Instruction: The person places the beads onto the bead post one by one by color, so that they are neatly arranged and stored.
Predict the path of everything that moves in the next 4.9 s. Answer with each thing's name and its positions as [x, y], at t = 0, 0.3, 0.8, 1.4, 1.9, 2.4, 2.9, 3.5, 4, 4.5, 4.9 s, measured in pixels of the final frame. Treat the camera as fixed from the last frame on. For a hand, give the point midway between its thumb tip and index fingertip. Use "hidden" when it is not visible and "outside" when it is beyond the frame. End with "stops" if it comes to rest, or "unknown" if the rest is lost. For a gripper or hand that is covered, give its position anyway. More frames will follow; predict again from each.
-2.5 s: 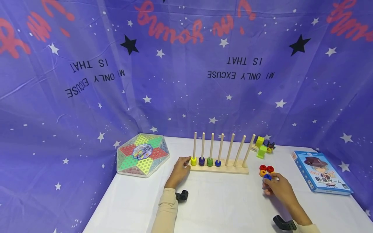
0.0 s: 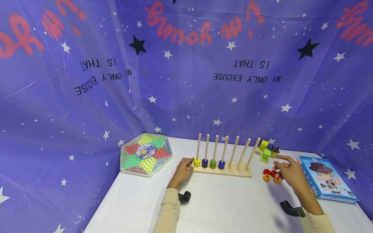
orange bead: [277, 180] [277, 180] [278, 180] [278, 181] [274, 152] [245, 134] [238, 136] [229, 167] stops
right hand: [276, 159] [280, 176] [279, 180] [279, 181] [273, 152] [243, 135] [236, 136] [269, 148] [271, 177] [267, 177] [267, 178]

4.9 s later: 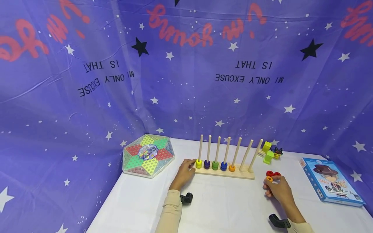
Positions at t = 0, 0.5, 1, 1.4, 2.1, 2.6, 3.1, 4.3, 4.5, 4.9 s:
orange bead: [269, 179] [275, 163] [253, 134] [241, 136] [232, 165] stops
red bead: [277, 174] [277, 174] [277, 174] [277, 174] [277, 174] [277, 174] [277, 175] [268, 139] [259, 137] [252, 139]
right hand: [270, 180] [275, 163] [252, 136] [239, 137] [252, 135] [279, 160] [278, 176] [268, 140] [259, 139] [252, 141]

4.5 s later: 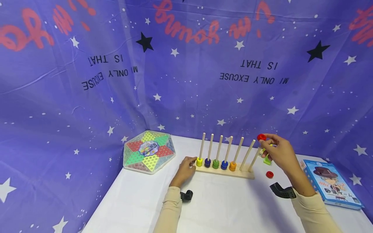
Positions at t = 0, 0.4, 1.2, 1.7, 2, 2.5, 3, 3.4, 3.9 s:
red bead: [262, 137] [255, 139] [241, 169] stops
red bead: [270, 175] [270, 175] [270, 175] [270, 174] [270, 174] [279, 149] [262, 137] [255, 138] [242, 165]
right hand: [261, 139] [254, 141] [277, 158] [270, 175] [270, 176] [277, 149] [260, 138] [253, 140] [257, 139]

